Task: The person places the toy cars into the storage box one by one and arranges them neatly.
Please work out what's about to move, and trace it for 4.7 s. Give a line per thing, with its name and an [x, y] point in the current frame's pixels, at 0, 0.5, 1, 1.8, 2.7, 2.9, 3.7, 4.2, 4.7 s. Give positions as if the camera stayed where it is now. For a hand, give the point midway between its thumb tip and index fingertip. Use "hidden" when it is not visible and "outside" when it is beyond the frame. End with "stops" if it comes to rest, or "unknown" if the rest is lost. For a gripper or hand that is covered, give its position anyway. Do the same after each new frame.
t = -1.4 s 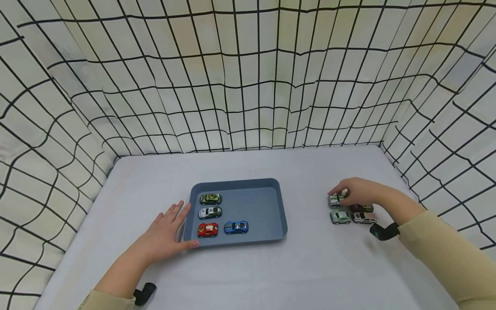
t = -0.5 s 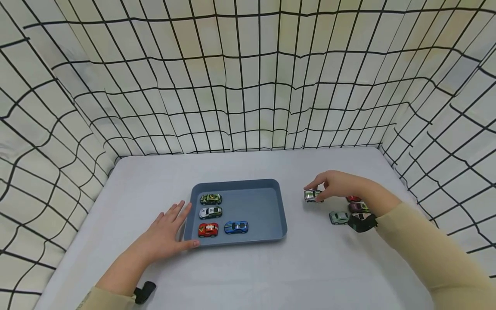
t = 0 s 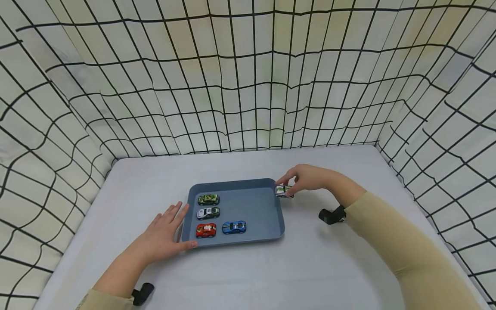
green and white striped toy car: [284, 191] [255, 195] [241, 200] [233, 209] stops
right hand: [271, 191] [241, 195] [227, 199] [220, 207] [222, 202] [228, 198] [278, 198] [312, 205] [323, 213]

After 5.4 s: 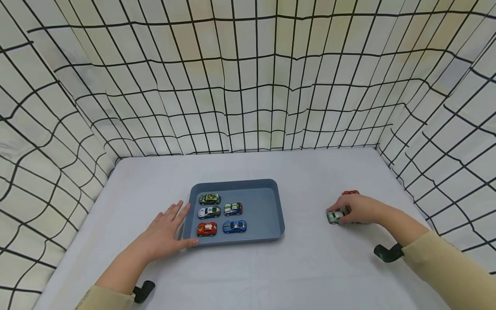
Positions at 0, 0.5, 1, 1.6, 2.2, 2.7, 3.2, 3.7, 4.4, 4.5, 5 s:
pale green toy car: [336, 216] [332, 209] [314, 200] [288, 191] [255, 186] [239, 188] [239, 194] [234, 196] stops
right hand: [323, 216] [317, 210] [299, 201] [271, 194] [240, 188] [226, 190] [226, 195] [221, 196] [218, 196] [218, 196] [221, 190]

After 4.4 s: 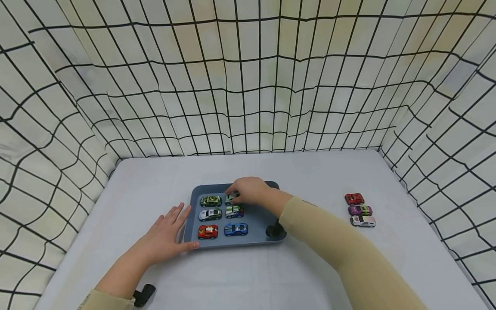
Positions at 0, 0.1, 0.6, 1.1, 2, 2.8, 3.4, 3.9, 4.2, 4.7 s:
dark red toy car: [354, 199] [354, 199] [354, 199] [354, 199] [354, 199] [354, 199] [353, 198] [351, 192] [342, 191] [318, 192]
right hand: [219, 198] [219, 198] [222, 192] [249, 188] [320, 190] [342, 195] [341, 198] [339, 192] [330, 191] [306, 192]

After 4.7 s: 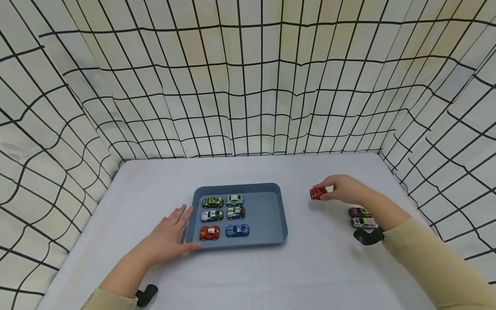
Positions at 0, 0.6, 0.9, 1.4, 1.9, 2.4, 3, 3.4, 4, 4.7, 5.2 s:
dark red toy car: [319, 193] [283, 202] [273, 206] [268, 220] [265, 225] stops
right hand: [307, 193] [272, 202] [262, 206] [256, 220] [253, 225] [253, 222] [261, 214] [287, 206] [344, 208] [348, 212] [345, 211]

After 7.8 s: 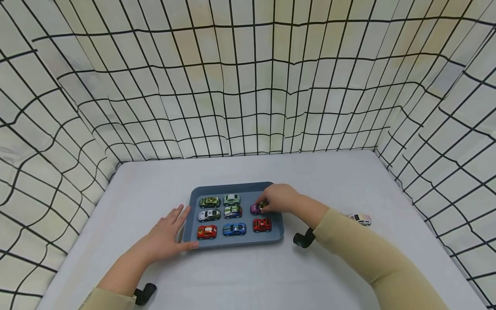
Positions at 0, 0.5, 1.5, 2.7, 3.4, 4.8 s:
white and pink toy car: [360, 220] [360, 220] [360, 220] [357, 219] [343, 213] [257, 194]
right hand: [249, 208] [248, 205] [295, 203] [344, 219] [331, 213] [245, 194]

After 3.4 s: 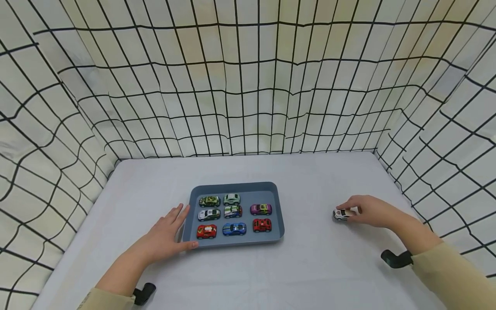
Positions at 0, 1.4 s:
white and pink toy car: [345, 214] [259, 194]
right hand: [331, 214] [246, 193]

